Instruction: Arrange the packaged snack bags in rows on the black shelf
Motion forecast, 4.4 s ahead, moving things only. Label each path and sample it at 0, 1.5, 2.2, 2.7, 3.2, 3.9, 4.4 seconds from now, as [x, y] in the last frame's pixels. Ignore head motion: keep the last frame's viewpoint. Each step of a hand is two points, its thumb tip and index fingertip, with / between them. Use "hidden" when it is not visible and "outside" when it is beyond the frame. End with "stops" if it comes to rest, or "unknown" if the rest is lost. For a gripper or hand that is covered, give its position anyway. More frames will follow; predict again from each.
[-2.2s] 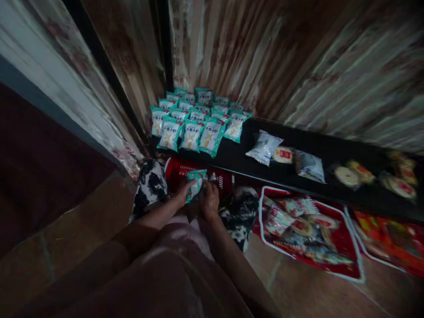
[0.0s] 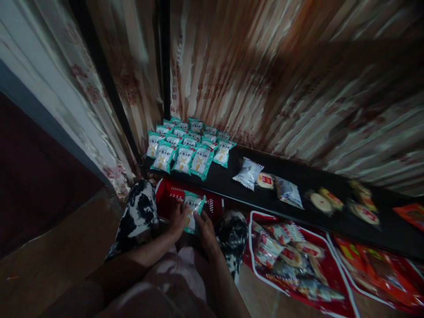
teal and white snack bag: [192, 210] [221, 191] [226, 176] [225, 170] [225, 164] [224, 161] [223, 161]
right hand: [195, 212]/[193, 207] [221, 196]/[220, 192] [228, 181]/[226, 181] [226, 174]/[225, 173] unknown

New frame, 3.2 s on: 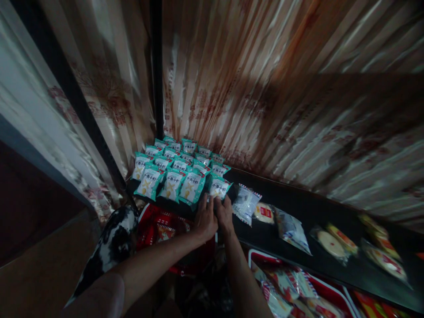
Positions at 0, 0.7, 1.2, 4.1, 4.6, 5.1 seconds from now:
left hand: [211, 216]/[212, 197] [214, 214]/[214, 196] [214, 210]/[214, 193] [181, 249]/[178, 246] [173, 248]/[177, 241] [172, 240]/[176, 232]

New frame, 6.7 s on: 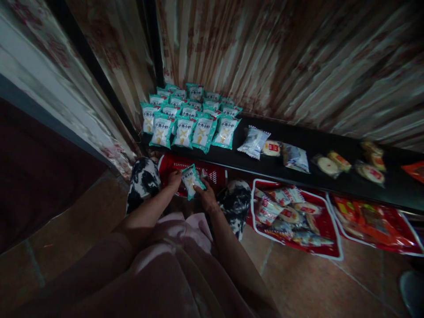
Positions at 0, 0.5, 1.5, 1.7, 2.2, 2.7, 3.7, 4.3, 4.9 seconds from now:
teal and white snack bag: [192, 181] [195, 178] [189, 180] [189, 178] [187, 179] [187, 180] [189, 181] [200, 177] [198, 179]
left hand: [183, 170]/[184, 174] [185, 173]/[185, 174] [188, 169]/[188, 172] [186, 168]/[187, 173] [185, 169]/[187, 172] [182, 170]/[189, 171] [188, 170]/[189, 171] [195, 171]/[195, 171] [200, 176]/[198, 177]
right hand: [195, 185]/[199, 178] [197, 182]/[201, 178] [194, 192]/[189, 182] [193, 194]/[187, 183] [194, 188]/[193, 179] [193, 186]/[193, 178] [194, 186]/[193, 180] [194, 183]/[197, 179] [199, 186]/[200, 180]

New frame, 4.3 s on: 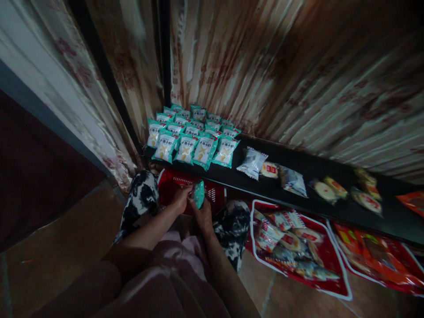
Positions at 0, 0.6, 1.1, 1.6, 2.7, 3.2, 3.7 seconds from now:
teal and white snack bag: [199, 194] [197, 196] [200, 195] [206, 191] [228, 166] [229, 162] [227, 159]
left hand: [195, 188]/[194, 188] [199, 194]/[197, 194] [200, 194]/[196, 192] [204, 194]/[199, 187] [224, 172]/[219, 161] [220, 173]/[220, 160] [219, 173]/[227, 164]
right hand: [193, 201]/[196, 196] [197, 203]/[199, 198] [200, 202]/[202, 197] [206, 201]/[209, 194] [229, 175]/[230, 169] unknown

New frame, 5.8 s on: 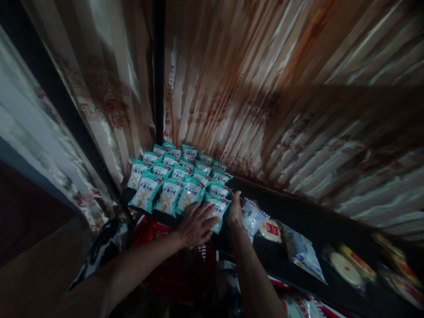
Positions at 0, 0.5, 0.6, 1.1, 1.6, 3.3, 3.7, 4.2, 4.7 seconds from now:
teal and white snack bag: [215, 212] [215, 211] [215, 212] [214, 211] [213, 212] [205, 213] stops
left hand: [212, 232]/[219, 219] [212, 234]/[220, 218] [213, 233]/[220, 218] [212, 234]/[221, 221] [211, 234]/[220, 220] [147, 202]/[147, 188] [140, 199]/[138, 185] [136, 178]/[134, 167] [138, 175]/[137, 165]
right hand: [240, 191]/[224, 187] [244, 184]/[229, 180] [242, 182]/[227, 179] [250, 189]/[237, 183] [254, 221]/[245, 210] [146, 197]/[145, 185] [146, 192]/[141, 182] stops

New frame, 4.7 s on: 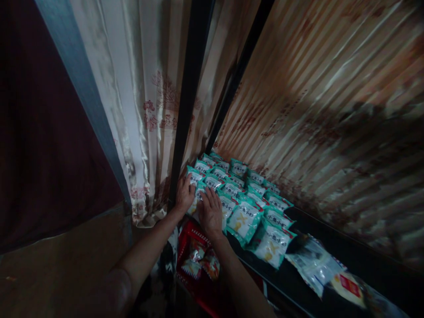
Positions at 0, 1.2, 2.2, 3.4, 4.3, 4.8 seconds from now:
left hand: [193, 184]/[192, 174] [194, 178]/[189, 167] [194, 184]/[194, 174] [193, 188]/[197, 178] [197, 207]/[196, 193] [197, 205]/[194, 190]
right hand: [202, 202]/[200, 192] [201, 205]/[197, 197] [196, 208]/[198, 197] [197, 210]/[196, 197] [212, 186]/[212, 173] [201, 163]/[200, 165]

